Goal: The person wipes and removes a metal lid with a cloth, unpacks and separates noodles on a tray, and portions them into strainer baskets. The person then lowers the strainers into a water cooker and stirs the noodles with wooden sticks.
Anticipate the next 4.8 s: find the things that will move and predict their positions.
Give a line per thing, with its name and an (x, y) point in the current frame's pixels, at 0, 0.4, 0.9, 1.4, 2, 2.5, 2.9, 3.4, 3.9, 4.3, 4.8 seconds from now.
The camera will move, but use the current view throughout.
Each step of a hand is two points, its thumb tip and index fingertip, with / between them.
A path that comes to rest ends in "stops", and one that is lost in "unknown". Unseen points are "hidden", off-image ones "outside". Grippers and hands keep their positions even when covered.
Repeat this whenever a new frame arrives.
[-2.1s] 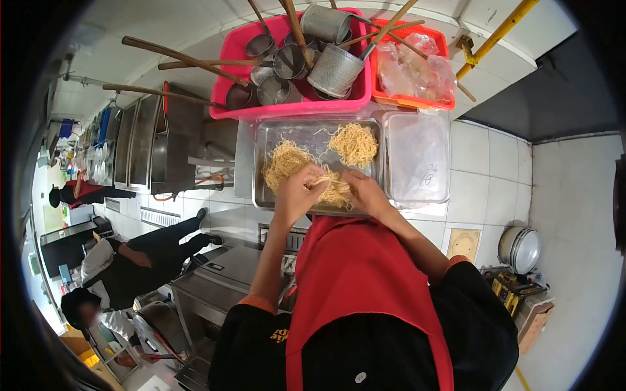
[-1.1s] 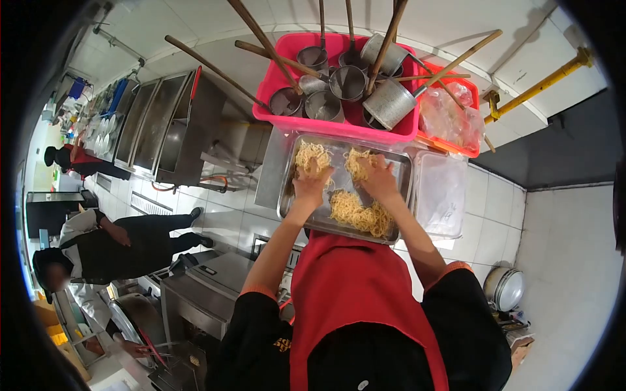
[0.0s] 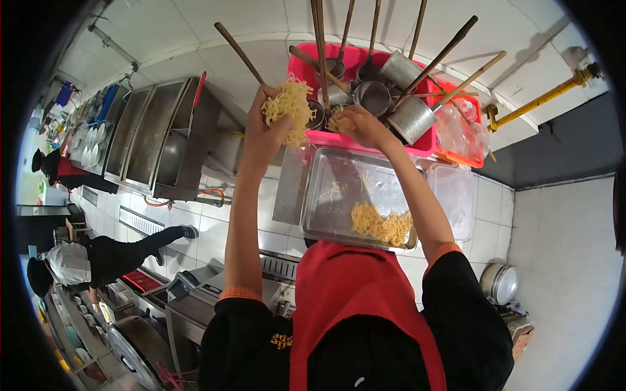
portion of yellow noodles: (291, 108) (308, 95) (311, 115) (307, 118) stops
portion of yellow noodles: (381, 224) (381, 224) (365, 218) (360, 200) (364, 196) (363, 201) (359, 197) (356, 194) (365, 197) (364, 97) (372, 104)
left hand: (291, 118)/(283, 100) (311, 96)/(308, 78) (331, 128)/(329, 117) (351, 209)/(351, 191) (362, 202)/(361, 187) (349, 205)/(344, 180) (363, 205)/(358, 186) (362, 207)/(338, 185) (363, 201)/(358, 188) (303, 228)/(304, 217) (291, 228)/(292, 221)
right hand: (345, 124)/(340, 110) (380, 163)/(383, 152) (364, 228)/(375, 204) (377, 216)/(376, 188) (376, 203)/(378, 185) (387, 212)/(393, 183) (359, 217)/(347, 187) (350, 215)/(343, 182) (358, 203)/(358, 186) (365, 96)/(366, 77) (378, 164)/(372, 153)

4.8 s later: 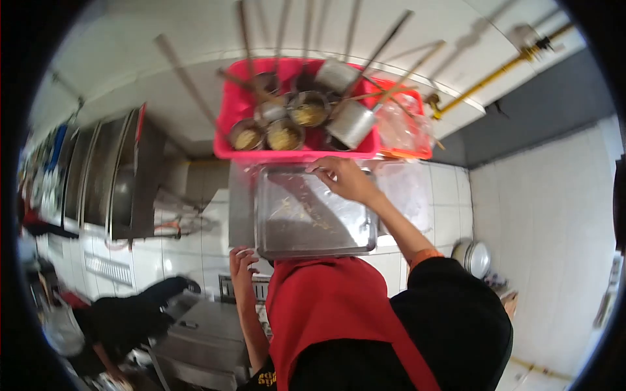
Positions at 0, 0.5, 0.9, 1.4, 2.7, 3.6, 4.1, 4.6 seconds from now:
clear plastic noodle bag: (397, 127) (391, 129) (412, 115) (377, 161) (321, 216) (312, 245) (339, 209) (394, 122)
bundle of pale noodles: hidden hidden hidden (407, 194) (338, 226) (337, 224) (345, 218) (355, 212)
bundle of pale noodles: hidden hidden hidden (381, 177) (328, 214) (339, 204) (339, 204) (324, 200)
left hand: (247, 253)/(247, 246) (357, 191)/(354, 184) (409, 186)/(407, 184) (375, 174)/(371, 162) (328, 217)/(321, 221) (307, 223)/(310, 226) (338, 209)/(328, 188) (315, 210)/(322, 190)
right hand: (320, 176)/(313, 165) (414, 134)/(423, 121) (445, 115)/(443, 112) (434, 138)/(415, 135) (343, 207)/(337, 211) (337, 238)/(332, 230) (382, 211)/(382, 205) (357, 193)/(358, 182)

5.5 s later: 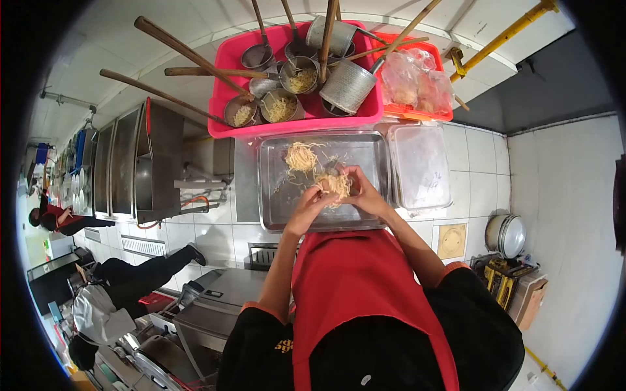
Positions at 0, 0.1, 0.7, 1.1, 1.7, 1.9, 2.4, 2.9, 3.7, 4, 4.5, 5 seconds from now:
bundle of pale noodles: (335, 186) (334, 191) (339, 191) (360, 190) (361, 185) (361, 185) (361, 185) (361, 185) (361, 185) (361, 185) (361, 185) (353, 188)
bundle of pale noodles: (301, 157) (301, 157) (301, 157) (303, 157) (292, 179) (290, 180) (302, 177) (306, 181) (299, 175) (289, 178) (295, 182) (294, 171)
left hand: (335, 195)/(333, 185) (329, 189)/(328, 177) (338, 191)/(330, 178) (306, 160)/(298, 144) (282, 182)/(275, 167) (279, 191)/(267, 171) (288, 192)/(284, 182) (297, 190)/(291, 178) (287, 181)/(280, 164) (281, 181)/(270, 168) (293, 188)/(287, 169) (285, 173)/(275, 140)
right hand: (337, 196)/(341, 182) (338, 198)/(337, 184) (351, 195)/(348, 178) (363, 188)/(359, 170) (306, 179)/(301, 165) (298, 187)/(286, 173) (304, 178)/(303, 160) (317, 182)/(311, 166) (302, 185)/(295, 162) (295, 184)/(293, 160) (275, 184)/(284, 168) (362, 190)/(356, 173)

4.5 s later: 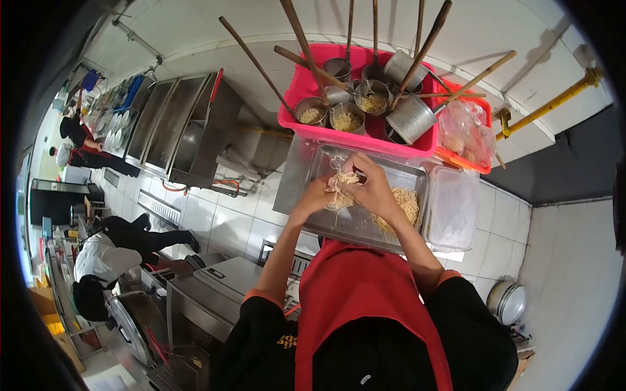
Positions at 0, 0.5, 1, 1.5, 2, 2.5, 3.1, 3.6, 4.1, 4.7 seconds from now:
bundle of pale noodles: (401, 208) (391, 210) (406, 208) (406, 208) (406, 208) (406, 208) (406, 208) (406, 208) (398, 212) (385, 218)
bundle of pale noodles: (341, 190) (344, 179) stops
translucent rectangular container lid: (452, 209) (452, 209) (452, 209) (458, 210) (371, 205) (300, 234) (301, 237) (457, 210) stops
stack of yellow wonton wrappers: hidden hidden hidden hidden (468, 210) (458, 209) (443, 201) (416, 207) (410, 203) (385, 204)
left hand: (340, 193)/(338, 175) (344, 175)/(343, 145) (415, 189)/(421, 178) (438, 225)/(434, 209) (377, 228)/(373, 212) (308, 251)/(311, 239) (307, 254)/(308, 243) (455, 225)/(446, 207) (348, 204)/(366, 172) (341, 185)/(350, 168)
right hand: (338, 179)/(351, 168) (398, 214)/(397, 197) (465, 222)/(477, 207) (475, 227)/(475, 221) (469, 216)/(473, 200) (468, 212)/(471, 205) (453, 195)/(455, 187) (473, 222)/(482, 204) (416, 223)/(412, 197) (388, 216)/(379, 201)

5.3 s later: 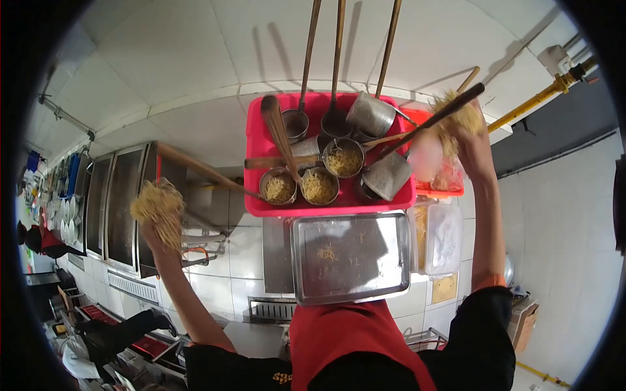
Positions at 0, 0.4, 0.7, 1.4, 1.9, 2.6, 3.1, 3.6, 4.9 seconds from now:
portion of yellow noodles: (278, 189) (278, 189) (278, 189) (278, 189) (278, 189) hidden hidden (276, 196) (99, 244)
portion of yellow noodles: (318, 188) (318, 188) (318, 188) (318, 188) (318, 188) (318, 188) (318, 188) (330, 188) (114, 220)
wooden-handled metal strainer basket: (278, 187) (278, 187) (278, 187) (278, 187) (278, 187) (278, 187) (278, 186) (275, 188) (100, 244)
wooden-handled metal strainer basket: (319, 186) (319, 186) (319, 186) (319, 186) (319, 186) (319, 186) (322, 189) (335, 186) (109, 216)
wooden-handled metal strainer basket: (343, 157) (343, 157) (343, 157) (343, 157) (343, 157) (343, 157) (343, 157) (343, 155) (94, 202)
bundle of pale noodles: (458, 124) (322, 112) (327, 132) (328, 134) (329, 131) (331, 125) (331, 125) (331, 125) hidden
bundle of pale noodles: (158, 210) (224, 75) (289, 105) (292, 125) (291, 126) (290, 128) (290, 128) (290, 128) hidden
stack of yellow wonton wrappers: (456, 109) (320, 97) (326, 126) hidden hidden (332, 122) (332, 122) (332, 122) hidden
left hand: (150, 209)/(154, 194) (231, 67)/(230, 64) (292, 108)/(289, 87) (287, 130)/(288, 115) (300, 135)/(304, 130) (234, 196)/(239, 165) (301, 191)/(288, 168) (244, 168)/(254, 173) (62, 247)/(66, 247)
right hand: (449, 123)/(454, 99) (326, 107)/(308, 98) (333, 128)/(313, 119) (335, 127)/(338, 126) (333, 128)/(323, 126) (418, 149)/(412, 135) (296, 182)/(293, 152) (375, 107)/(368, 132) (46, 196)/(57, 202)

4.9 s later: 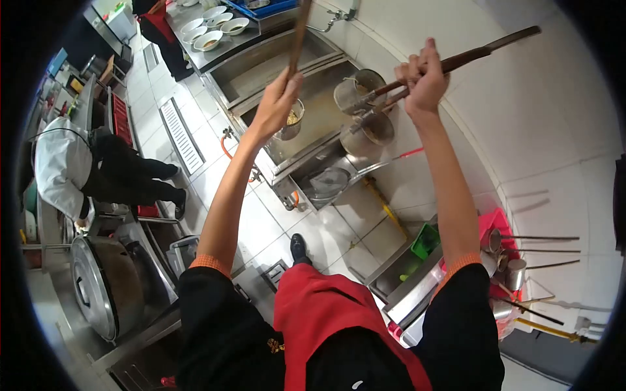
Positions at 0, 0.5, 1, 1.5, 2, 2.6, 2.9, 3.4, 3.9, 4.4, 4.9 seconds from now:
portion of yellow noodles: (291, 117) (280, 126) (273, 131) stops
portion of yellow noodles: (364, 143) (332, 106) (328, 120) stops
wooden-handled metal strainer basket: (288, 117) (277, 118) (273, 130) stops
wooden-handled metal strainer basket: (367, 135) (329, 105) (327, 117) (326, 123) stops
wooden-handled metal strainer basket: (358, 93) (316, 81) (312, 100) stops
long metal stirring sticks: hidden hidden hidden hidden hidden hidden hidden hidden (236, 1) (397, 61) (305, 122)
left hand: (295, 71)/(297, 80) (282, 78)/(283, 86) (277, 137)/(263, 120) (246, 215)/(239, 208) (220, 210)/(219, 205) (218, 208)/(221, 206) (225, 192)/(227, 190) (230, 24)/(242, 30) (248, 10)/(243, 13) (313, 135)/(314, 137) (323, 93)/(321, 85)
right hand: (430, 38)/(428, 71) (308, 29)/(316, 45) (302, 71)/(313, 77) (312, 145)/(315, 144) (308, 144)/(311, 144) (325, 141)/(327, 139) (346, 150)/(348, 149) (328, 141)/(331, 145) (322, 106)/(321, 112) (360, 90)/(353, 101) (344, 106)/(346, 105)

